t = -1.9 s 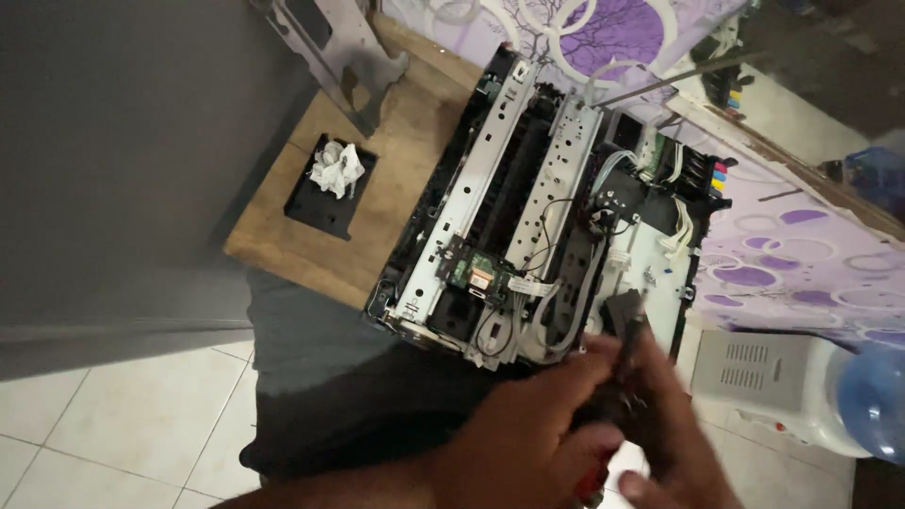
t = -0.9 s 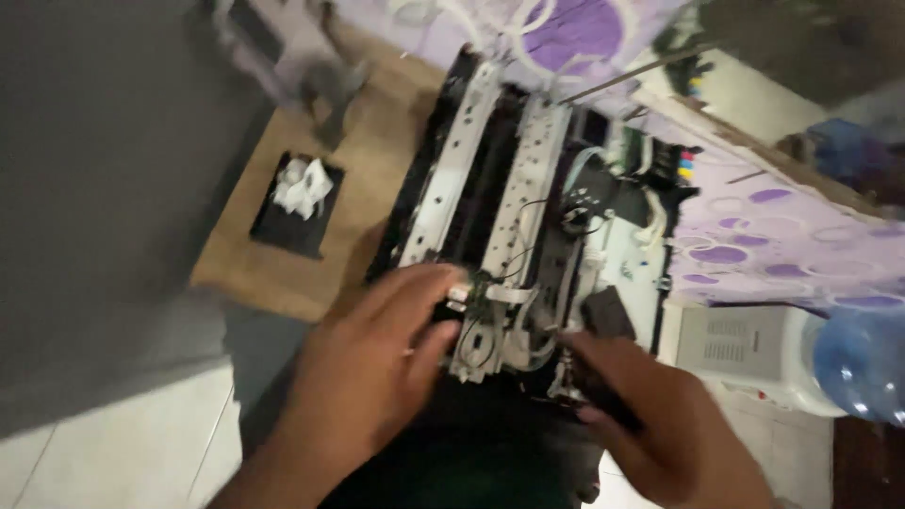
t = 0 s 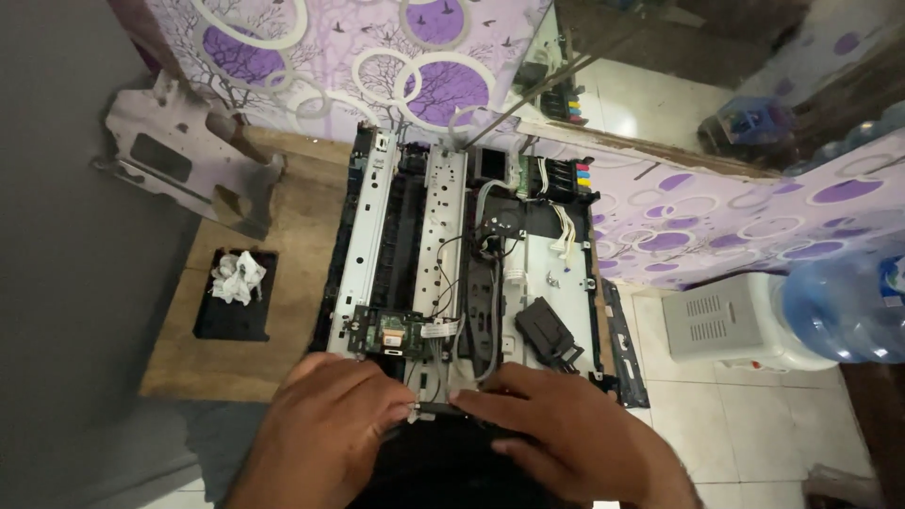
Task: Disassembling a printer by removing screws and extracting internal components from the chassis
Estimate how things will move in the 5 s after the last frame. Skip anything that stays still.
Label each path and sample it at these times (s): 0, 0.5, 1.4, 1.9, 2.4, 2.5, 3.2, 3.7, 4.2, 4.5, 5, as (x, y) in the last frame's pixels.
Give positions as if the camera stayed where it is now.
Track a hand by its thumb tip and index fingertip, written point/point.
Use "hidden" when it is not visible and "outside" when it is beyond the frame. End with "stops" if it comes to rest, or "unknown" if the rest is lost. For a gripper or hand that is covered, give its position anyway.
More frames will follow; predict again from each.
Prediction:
black and red multi-bit screwdriver: (495, 427) (488, 400) (478, 365) (474, 372) (479, 365) (482, 362) (483, 352) (474, 363) (610, 382) (630, 370) (668, 347)
black plastic cover: (546, 332) (546, 332) (546, 332) (546, 332) (546, 332) (546, 332) (546, 332) (546, 332) (546, 332) (549, 303) (552, 295)
left hand: (403, 418)/(405, 409) (390, 399)/(399, 365) (368, 359)/(371, 331) (377, 362)/(378, 315) (376, 364)/(375, 315) (375, 367)/(377, 318) (377, 357)/(391, 325) (378, 359)/(390, 336) (383, 364)/(380, 358) (383, 384)/(384, 354) (390, 384)/(392, 347)
right hand: (501, 449)/(456, 401) (531, 400)/(480, 360) (511, 402)/(466, 352) (495, 406)/(463, 354) (489, 400)/(452, 351) (492, 398)/(451, 348) (499, 395)/(453, 345) (484, 393)/(444, 357) (612, 384)/(616, 345) (503, 350)/(514, 358) (526, 321)/(496, 318)

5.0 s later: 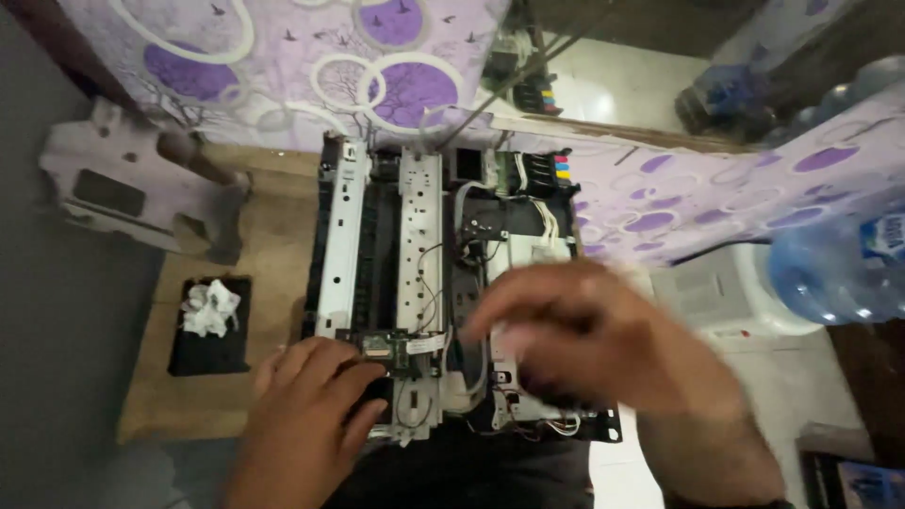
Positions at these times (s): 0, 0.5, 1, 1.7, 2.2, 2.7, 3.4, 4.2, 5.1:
black and red multi-bit screwdriver: (658, 358) (713, 323) hidden hidden hidden hidden hidden hidden (185, 332)
small green circuit board with ribbon cable: (379, 349) (379, 349) (379, 349) (367, 344) (362, 351) (437, 330) (532, 304) hidden (545, 295)
left hand: (379, 413)/(378, 373) (380, 413)/(377, 368) (379, 411)/(376, 357) (367, 415)/(372, 365) (356, 422)/(360, 370) (337, 411)/(329, 357) (340, 411)/(344, 364) (495, 411)/(502, 382) (213, 351)/(168, 305)
right hand: (509, 346)/(478, 344) outside/(858, 203) (458, 377)/(470, 347) (401, 358)/(401, 346) (392, 375)/(401, 363) (466, 312)/(474, 317) (531, 290)/(546, 309) (600, 335)/(543, 307) (618, 347)/(614, 273)

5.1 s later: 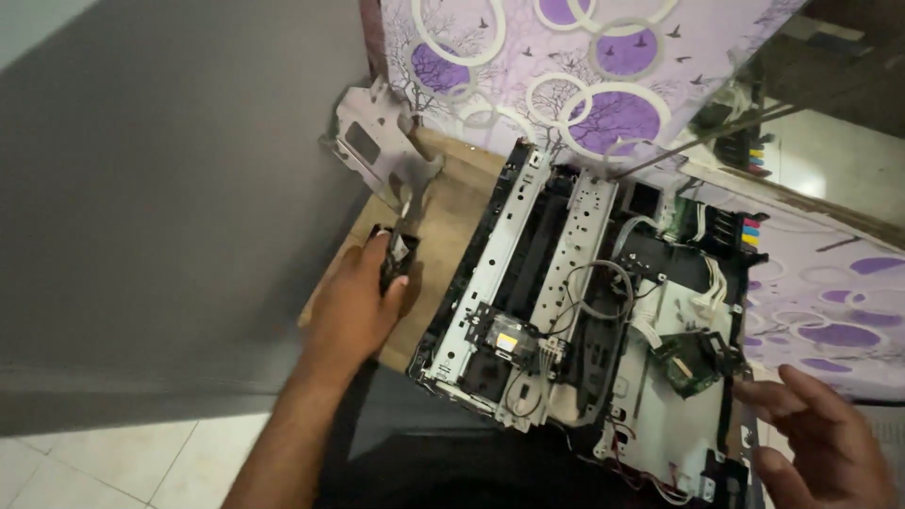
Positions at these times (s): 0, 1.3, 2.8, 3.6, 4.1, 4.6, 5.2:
black and red multi-bit screwdriver: (392, 263) (440, 283) (429, 283) (429, 283) (431, 258) (447, 274) (482, 339)
left hand: (398, 286)/(386, 239) (443, 309)/(434, 275) (486, 352)/(499, 314) (540, 353)/(533, 318) (438, 279)/(421, 245) (436, 287)/(437, 271) (449, 329)/(458, 307)
right hand: (763, 456)/(788, 376) (682, 475)/(689, 398) (649, 475)/(641, 417) (564, 353)/(561, 323) (666, 431)/(664, 393) outside (613, 445)/(635, 426)

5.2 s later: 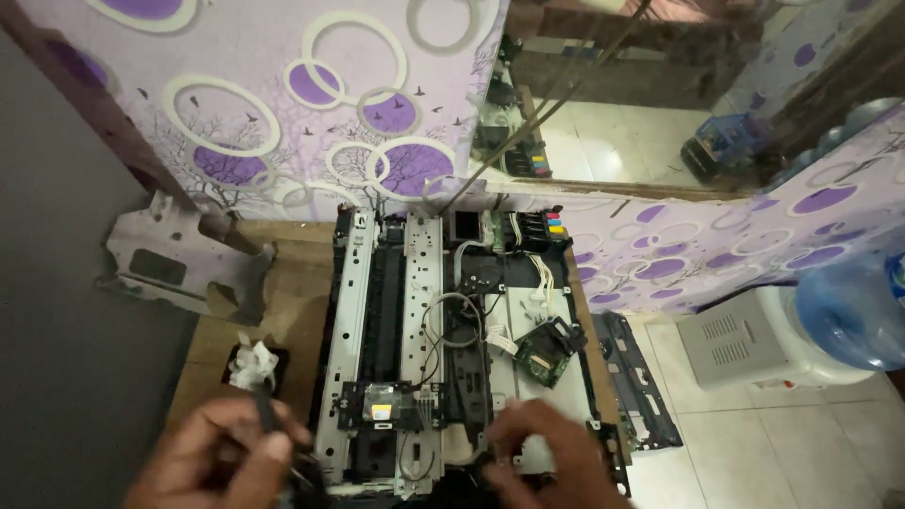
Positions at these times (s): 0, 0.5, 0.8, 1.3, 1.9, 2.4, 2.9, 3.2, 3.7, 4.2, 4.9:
black and red multi-bit screwdriver: (290, 467) (482, 482) (509, 486) (522, 508) (485, 486) (448, 495) outside outside outside outside outside
left hand: (281, 456)/(284, 428) (461, 471)/(466, 437) (473, 472)/(481, 461) (484, 484)/(484, 469) (411, 451)/(404, 390) (418, 443)/(408, 410) (415, 433)/(414, 406) (409, 425)/(410, 404) (411, 419)/(409, 405) (411, 438)/(412, 394) (414, 401)/(417, 374)
right hand: (491, 470)/(497, 445) (484, 442)/(471, 410) (504, 483)/(510, 481) outside/(512, 479) (471, 483)/(475, 449) (447, 486)/(451, 455) (441, 466)/(434, 435) (419, 478)/(418, 463) (416, 486)/(405, 456) (424, 488)/(415, 460) (465, 498)/(458, 455)

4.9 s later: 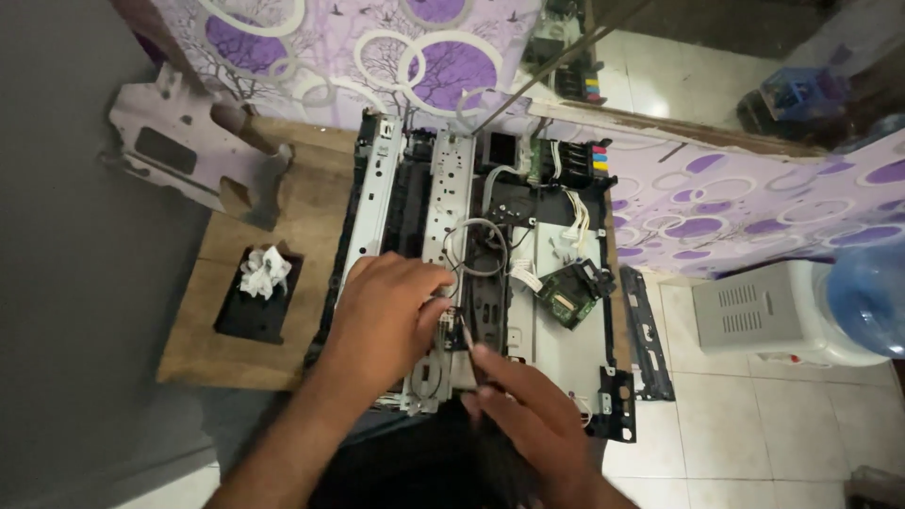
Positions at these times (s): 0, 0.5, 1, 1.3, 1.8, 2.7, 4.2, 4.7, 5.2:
black and red multi-bit screwdriver: (491, 424) (705, 445) (653, 444) (629, 457) (628, 447) (726, 423) (268, 237) (275, 249) (273, 257)
left hand: (441, 310)/(450, 283) (557, 339)/(555, 343) (321, 393)/(324, 360) (315, 387)/(308, 353) (323, 393)/(322, 366) (316, 386)/(317, 359) (263, 269)/(230, 224) (277, 274)/(238, 229) (365, 357)/(362, 306)
right hand: (479, 410)/(480, 369) (654, 392)/(706, 390) (595, 398)/(631, 386) (560, 425)/(599, 411) (558, 424)/(587, 402) (627, 437)/(639, 414) (552, 423)/(529, 370) (538, 407)/(521, 363) (504, 411)/(503, 386)

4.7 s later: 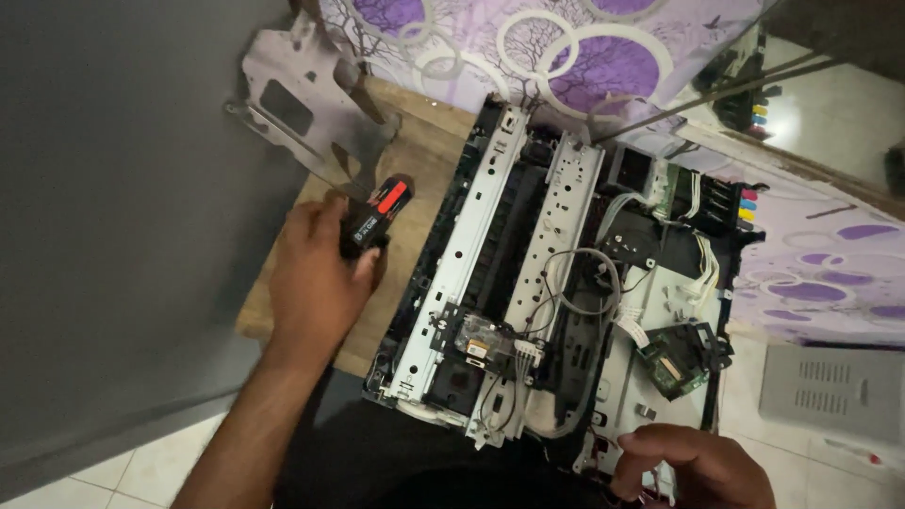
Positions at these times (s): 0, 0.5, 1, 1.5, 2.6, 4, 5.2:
grey ink tube bundle with white connector: (525, 362) (525, 362) (523, 372) (523, 374) (552, 461) (504, 503) (504, 503)
left hand: (369, 257)/(341, 202) (460, 386)/(472, 332) (495, 387)/(505, 361) (489, 385)/(501, 364) outside (414, 378)/(416, 325) (453, 354)/(447, 292)
right hand: (645, 498)/(630, 437) (596, 484)/(600, 455) (510, 425)/(529, 428) (519, 418)/(528, 436) outside/(528, 503) (831, 445)/(851, 432) (776, 408)/(763, 363)

